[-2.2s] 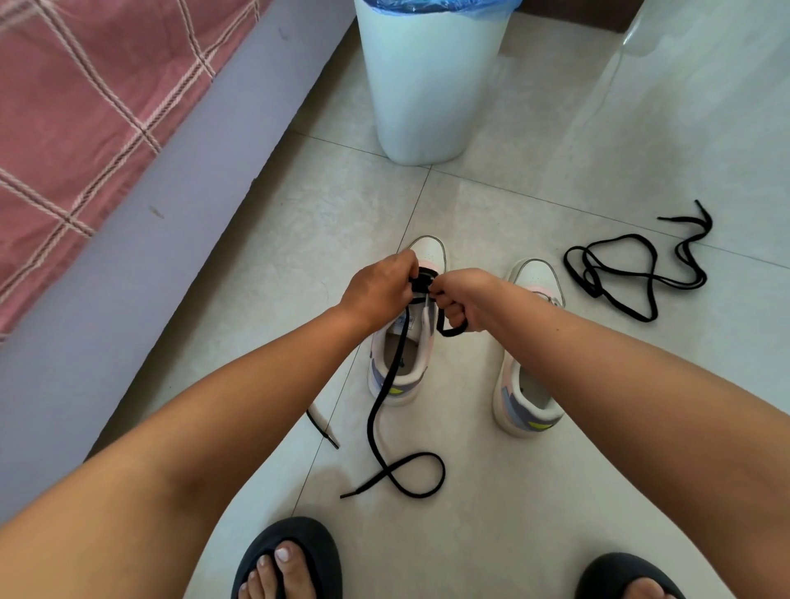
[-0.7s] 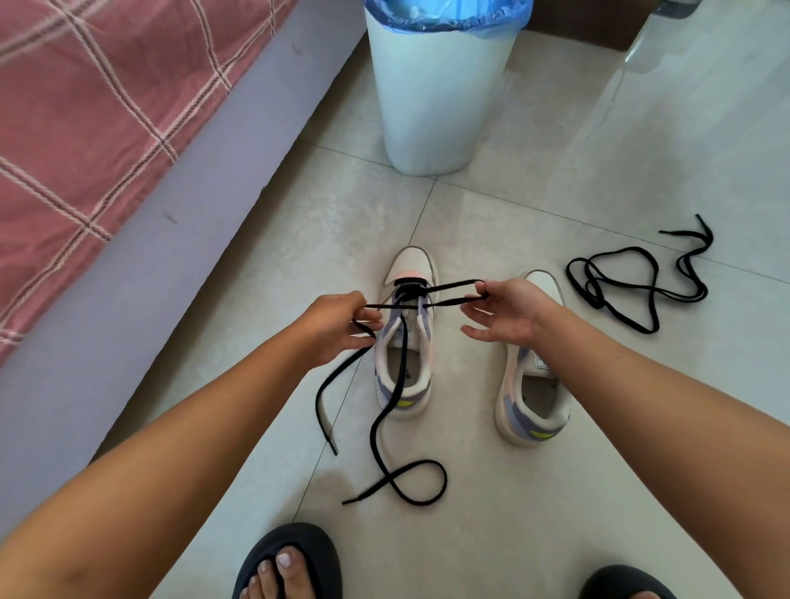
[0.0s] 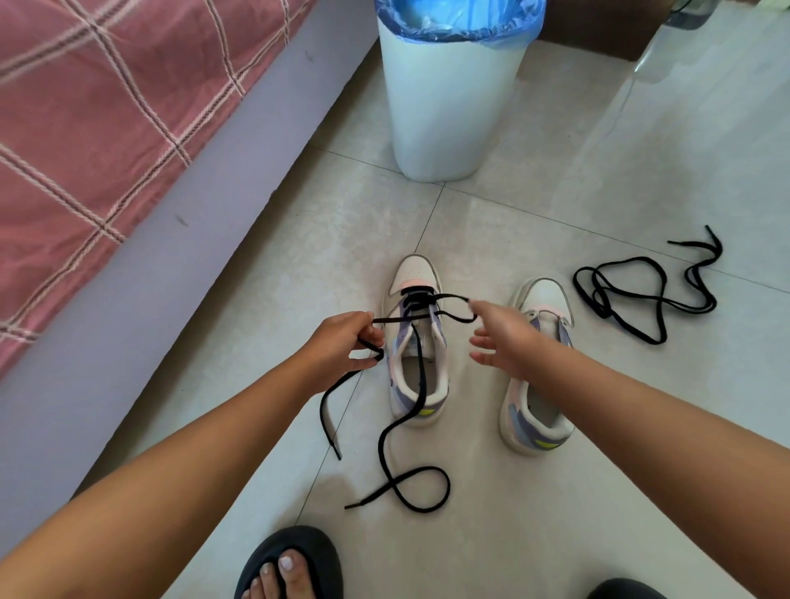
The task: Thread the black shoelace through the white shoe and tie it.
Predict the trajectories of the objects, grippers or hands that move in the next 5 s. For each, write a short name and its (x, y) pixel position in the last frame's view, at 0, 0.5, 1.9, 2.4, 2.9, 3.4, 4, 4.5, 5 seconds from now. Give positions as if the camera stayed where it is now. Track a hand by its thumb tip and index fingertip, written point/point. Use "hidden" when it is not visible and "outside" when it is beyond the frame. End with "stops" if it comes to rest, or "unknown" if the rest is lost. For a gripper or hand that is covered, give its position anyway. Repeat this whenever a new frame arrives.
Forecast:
white sneaker with purple trim: (417, 340) (434, 334) (429, 340) (432, 349) (432, 349) (432, 349) (432, 349) (432, 349) (437, 345)
black shoelace: (417, 340) (434, 325) (431, 328) (428, 325) (436, 321) (414, 311) (444, 308) stops
left hand: (371, 318)/(374, 334) (331, 350)/(325, 375) (405, 306)/(397, 326) (398, 306)/(395, 329) (390, 315)/(393, 325) (401, 298)/(399, 322) (292, 327)/(290, 347) (273, 361)/(282, 374) (418, 312)/(410, 311)
right hand: (465, 306)/(471, 317) (458, 330)/(476, 323) (445, 328)/(455, 330) (433, 360)/(435, 366) (468, 337)/(463, 343) (399, 308)/(401, 291) (506, 286)/(504, 288) (447, 268)/(447, 272) (448, 332)/(445, 330)

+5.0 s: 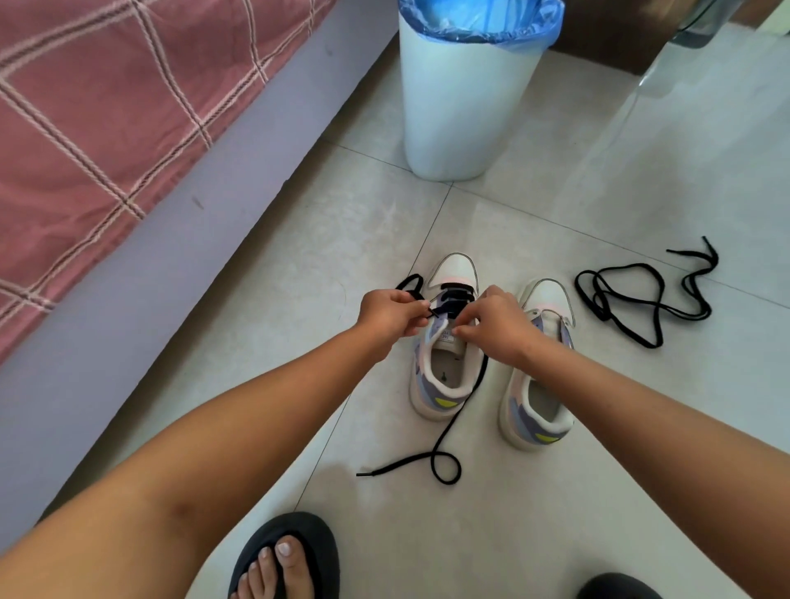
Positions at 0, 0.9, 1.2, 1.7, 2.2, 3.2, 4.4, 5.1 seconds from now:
black shoelace: (452, 303) (444, 301) (446, 307) (449, 313) (453, 304) (453, 304) (448, 309) (447, 351)
left hand: (426, 305)/(418, 304) (432, 351)/(417, 337) (424, 350)/(412, 355) (433, 341)/(414, 350) (443, 313)/(421, 311) (440, 318)/(428, 318) (431, 351)/(415, 352) (417, 343)/(412, 348)
right hand: (454, 326)/(452, 324) (450, 325)/(444, 328) (485, 368)/(456, 352) (457, 385)/(460, 384) (450, 332)/(455, 337) (453, 334)/(452, 338) (453, 344)/(448, 342) (433, 414)/(439, 418)

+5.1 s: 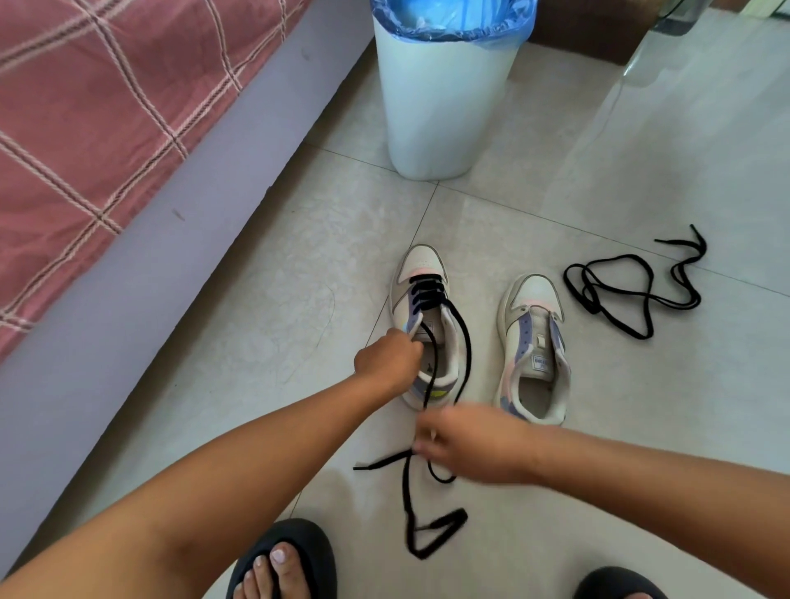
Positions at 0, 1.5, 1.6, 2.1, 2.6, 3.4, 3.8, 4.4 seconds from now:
white sneaker with purple trim: (426, 326) (405, 338) (404, 339) (405, 341) (434, 341) (452, 342) (427, 342) (427, 342)
black shoelace: (433, 352) (415, 347) (413, 346) (412, 319) (426, 311) (444, 308) (438, 310) (447, 300)
left hand: (406, 344)/(402, 350) (396, 331)/(381, 329) (393, 316)/(382, 322) (382, 310)/(384, 296) (307, 290)/(291, 273) (272, 292)/(267, 286) (323, 260)/(324, 249) (433, 259)/(417, 300)
right hand: (421, 416)/(428, 419) (431, 336)/(437, 335) (428, 335)/(433, 333) (423, 338)/(434, 322) (462, 330)/(473, 318) (472, 335)/(483, 325) (448, 335)/(457, 333) (498, 291)/(497, 305)

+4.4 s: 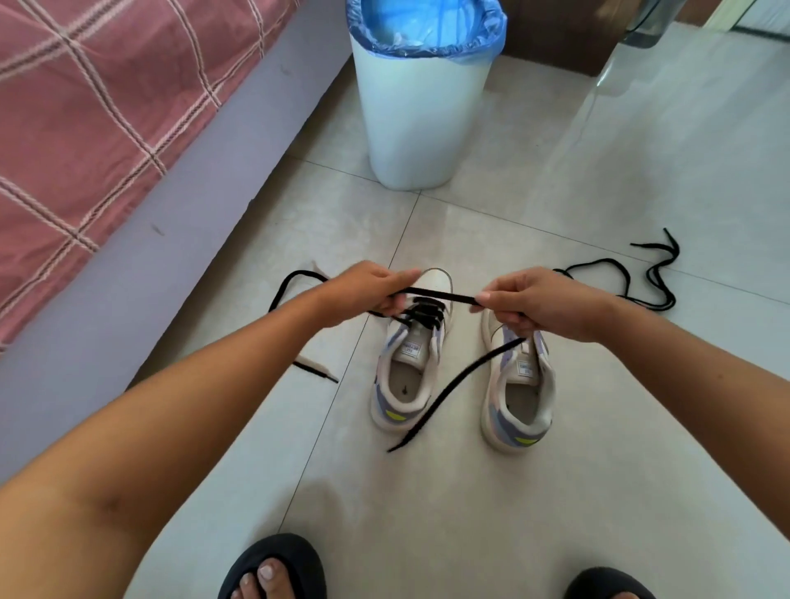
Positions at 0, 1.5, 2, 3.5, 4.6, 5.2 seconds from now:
white sneaker with purple trim: (412, 350) (412, 350) (363, 337) (387, 132) (394, 120) (426, 154)
black shoelace: (428, 309) (342, 317) (332, 328) (406, 148) (395, 152) (399, 223)
left hand: (414, 269)/(399, 310) (272, 292)/(265, 314) (313, 294)/(311, 304) (407, 181)/(414, 194) (395, 126)/(391, 109) (414, 115)/(421, 127)
right hand: (478, 299)/(478, 313) (372, 299)/(377, 304) (369, 342)/(361, 331) (442, 163)/(439, 144) (416, 152)/(417, 142) (411, 187)/(413, 187)

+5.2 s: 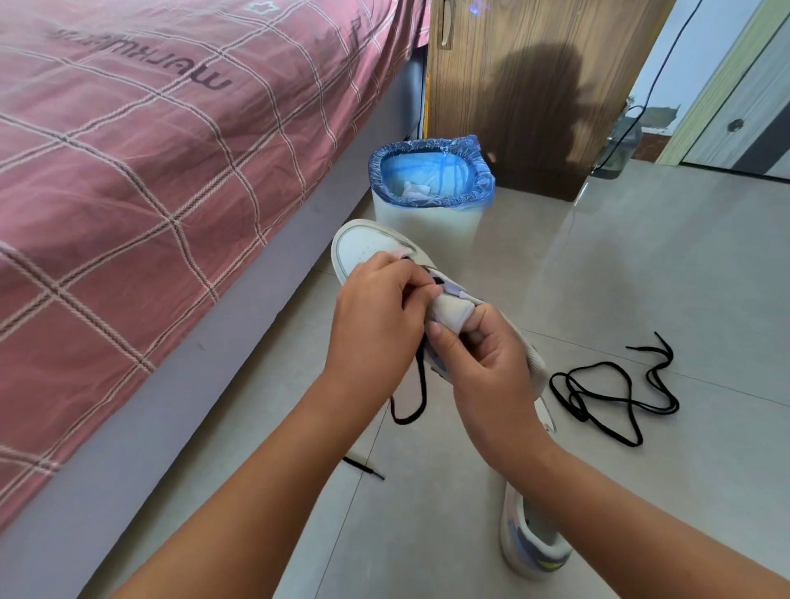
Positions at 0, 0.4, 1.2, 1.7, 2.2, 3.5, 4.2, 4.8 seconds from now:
white sneaker with purple trim: (442, 306) (410, 391) (477, 424) (501, 427) (488, 438) (424, 341) (407, 370) (398, 400)
black shoelace: (421, 358) (427, 359) (487, 387) (492, 376) (461, 378) (433, 324) (408, 353) (403, 379)
left hand: (431, 276)/(437, 286) (415, 125)/(417, 137) (466, 351)/(456, 358) (358, 284)/(349, 292) (323, 232)/(321, 229) (451, 414)/(415, 368) (388, 412)/(385, 388) (371, 432)/(379, 412)
right hand: (429, 327)/(432, 330) (455, 351)/(461, 352) (492, 345)/(510, 355) (511, 344)/(524, 353) (508, 401)/(487, 376) (444, 345)/(438, 338) (414, 356)/(420, 343) (417, 390)/(424, 394)

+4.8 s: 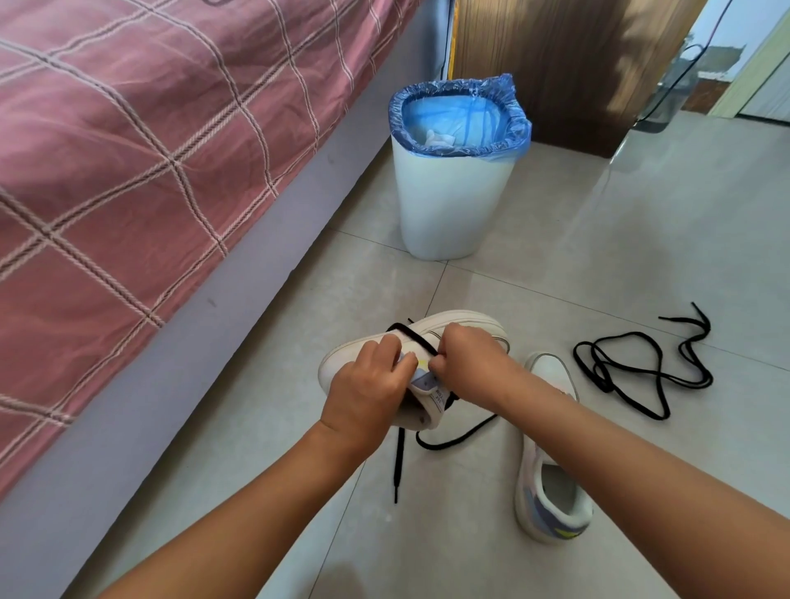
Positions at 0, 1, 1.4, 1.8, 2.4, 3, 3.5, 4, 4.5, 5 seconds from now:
white sneaker with purple trim: (417, 364) (429, 408) (371, 450) (316, 433) (296, 393) (404, 262) (449, 262) (446, 260) (449, 279) (418, 418)
black shoelace: (422, 342) (457, 386) (419, 411) (405, 406) (399, 379) (439, 327) (495, 303) (486, 302) (480, 305) (434, 380)
left hand: (387, 395)/(397, 375) (386, 442)/(403, 420) (319, 426)/(347, 419) (268, 416)/(302, 397) (264, 394)/(282, 382) (347, 284)/(358, 271) (385, 290)/(393, 266) (384, 288)/(390, 266) (396, 291)/(394, 289) (395, 403)/(405, 375)
right hand: (436, 354)/(444, 358) (455, 282)/(444, 289) (563, 268)/(551, 260) (661, 270)/(658, 256) (694, 242)/(683, 240) (538, 353)/(525, 360) (481, 274)/(489, 288) (484, 269)/(489, 282) (489, 263)/(488, 272) (434, 375)/(434, 374)

